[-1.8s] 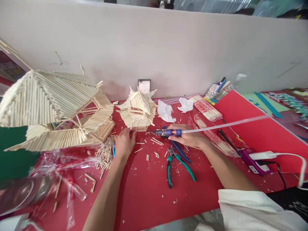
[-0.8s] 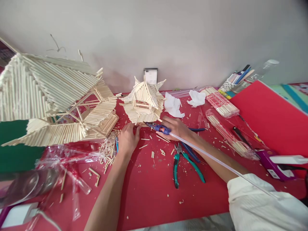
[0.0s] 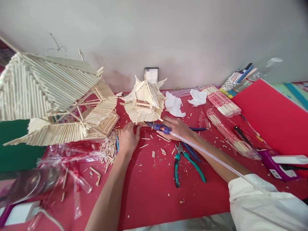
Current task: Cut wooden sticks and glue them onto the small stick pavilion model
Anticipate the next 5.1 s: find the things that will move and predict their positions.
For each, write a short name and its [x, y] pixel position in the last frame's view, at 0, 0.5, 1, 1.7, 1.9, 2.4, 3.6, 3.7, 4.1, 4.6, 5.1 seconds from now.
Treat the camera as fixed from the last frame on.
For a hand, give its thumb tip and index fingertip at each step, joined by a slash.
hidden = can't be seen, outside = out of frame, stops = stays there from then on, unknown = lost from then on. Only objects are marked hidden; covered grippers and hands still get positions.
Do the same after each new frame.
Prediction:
blue hot glue gun: [160, 128] [160, 128] [160, 127] [161, 128] [163, 126] [163, 127] [185, 115] stops
short wooden stick piece: [153, 154] [153, 154] [153, 154] [153, 154] [153, 154] [153, 154] [153, 154] [153, 154] [153, 154] [153, 154] [150, 143]
right hand: [157, 132]/[161, 128] [157, 131]/[157, 129] [156, 131]/[160, 131] [157, 131]/[160, 130] [159, 130]/[163, 130] [158, 132]/[161, 129] [187, 124]/[191, 125] unknown

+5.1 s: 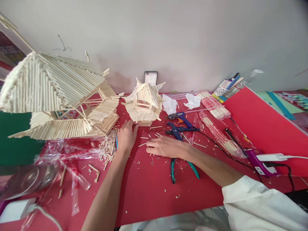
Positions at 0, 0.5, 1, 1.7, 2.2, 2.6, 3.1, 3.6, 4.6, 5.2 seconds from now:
short wooden stick piece: [149, 141] [147, 131] hidden hidden hidden [146, 135] [147, 132] [149, 128] [149, 128] hidden
right hand: [152, 151]/[153, 153] [150, 133]/[149, 135] [147, 126]/[142, 126] [149, 132]/[147, 132] [155, 133]/[149, 135] [148, 137]/[147, 137] [150, 133]/[147, 133] [151, 132]/[148, 131] [152, 131]/[149, 131] [149, 131]/[143, 126]

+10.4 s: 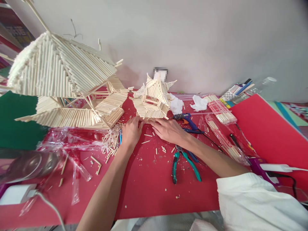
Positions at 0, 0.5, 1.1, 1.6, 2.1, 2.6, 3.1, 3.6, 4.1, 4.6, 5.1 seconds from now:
right hand: [155, 127]/[147, 120] [154, 128]/[147, 121] [157, 127]/[149, 121] [155, 125]/[147, 123] [154, 123]/[146, 121] [153, 122]/[147, 120] [152, 122]/[149, 121] [153, 123]/[150, 123] [153, 147]/[153, 147] [154, 149]/[155, 148] [154, 151]/[154, 153]

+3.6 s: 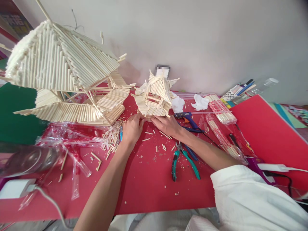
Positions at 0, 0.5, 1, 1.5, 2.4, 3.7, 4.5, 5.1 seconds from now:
right hand: [154, 120]/[151, 120] [153, 145]/[153, 144] [154, 147]/[155, 145] [154, 148]/[154, 150] [152, 152]/[155, 155] [153, 148]/[146, 149] [158, 145]/[162, 144] [163, 145]/[164, 144]

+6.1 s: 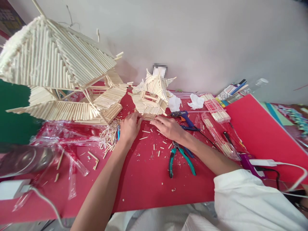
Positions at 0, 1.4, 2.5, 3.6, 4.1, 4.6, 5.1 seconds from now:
right hand: [156, 124]/[150, 124] [151, 124]/[149, 123] [151, 124]/[145, 116] [151, 124]/[143, 118] [151, 124]/[144, 117] stops

